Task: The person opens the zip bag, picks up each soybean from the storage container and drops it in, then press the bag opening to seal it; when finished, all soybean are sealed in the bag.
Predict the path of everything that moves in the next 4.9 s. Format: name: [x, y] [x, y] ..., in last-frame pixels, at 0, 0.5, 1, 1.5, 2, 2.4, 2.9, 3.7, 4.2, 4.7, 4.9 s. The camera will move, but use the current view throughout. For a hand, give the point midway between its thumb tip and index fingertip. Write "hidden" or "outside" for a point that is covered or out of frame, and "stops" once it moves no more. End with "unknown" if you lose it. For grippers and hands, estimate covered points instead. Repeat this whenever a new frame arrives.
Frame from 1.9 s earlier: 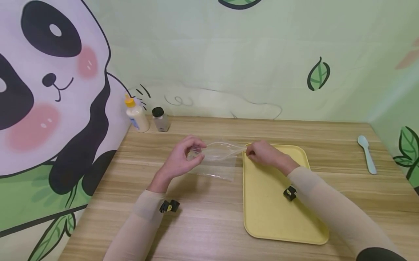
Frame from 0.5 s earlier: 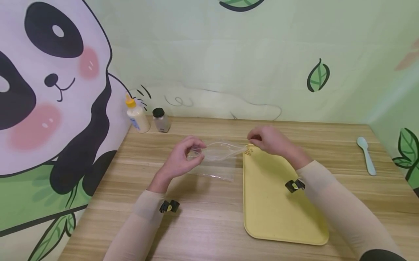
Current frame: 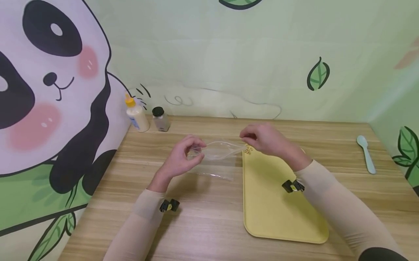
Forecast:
soybean: [240, 138] [234, 141] [231, 142] hidden hidden hidden hidden hidden hidden hidden hidden
right hand: [237, 139] [230, 142] [227, 142] [229, 142] [234, 139] [238, 139] [242, 145] [244, 151] stops

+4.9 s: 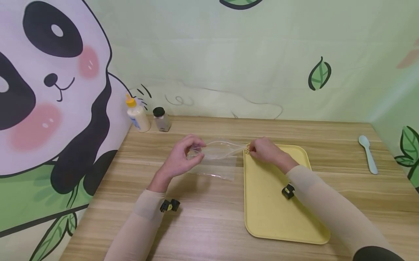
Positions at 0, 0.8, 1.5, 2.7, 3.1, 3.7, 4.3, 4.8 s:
soybean: hidden hidden [249, 142] [240, 137] [235, 139] [226, 144] hidden hidden
right hand: [245, 152] [245, 149] [244, 142] [237, 138] [232, 140] [222, 145] [223, 144] [230, 141]

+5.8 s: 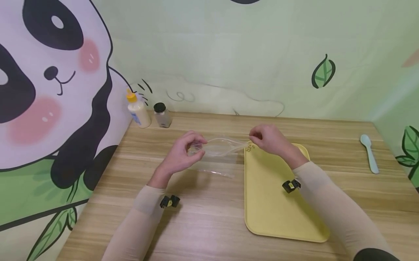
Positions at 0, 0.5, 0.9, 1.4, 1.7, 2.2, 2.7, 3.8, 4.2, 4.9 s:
soybean: hidden hidden hidden hidden hidden hidden hidden [250, 135] [242, 135] [231, 141]
right hand: [245, 137] [247, 141] [248, 144] [249, 146] [249, 146] [249, 146] [250, 145] [245, 136] [239, 137] [227, 142]

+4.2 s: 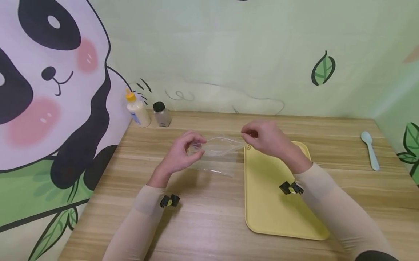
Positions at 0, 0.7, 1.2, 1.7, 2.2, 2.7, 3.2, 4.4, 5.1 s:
soybean: [242, 133] [230, 140] hidden hidden hidden hidden hidden hidden hidden
right hand: [238, 136] [226, 141] [225, 141] [231, 138] [240, 136] [245, 137] [247, 142] stops

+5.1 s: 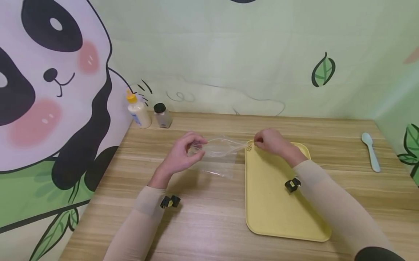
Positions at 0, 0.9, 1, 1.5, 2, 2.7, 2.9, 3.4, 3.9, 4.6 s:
soybean: [255, 142] [250, 135] [248, 134] [235, 141] [223, 146] hidden hidden hidden hidden hidden
right hand: [249, 142] [245, 136] [244, 135] [231, 142] [220, 147] [225, 143] [232, 138] [244, 137] [246, 140] [245, 146]

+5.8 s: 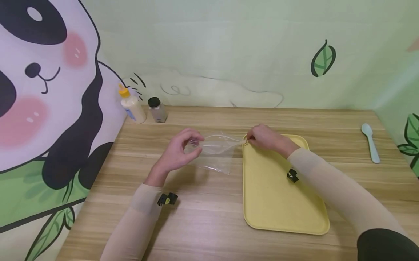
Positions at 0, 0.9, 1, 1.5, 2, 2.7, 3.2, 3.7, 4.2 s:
soybean: hidden [253, 134] [254, 132] [252, 127] [245, 129] [228, 136] [222, 141] hidden hidden
right hand: [243, 140] [249, 135] [249, 134] [248, 129] [241, 130] [226, 137] [220, 142] [220, 140] [228, 135]

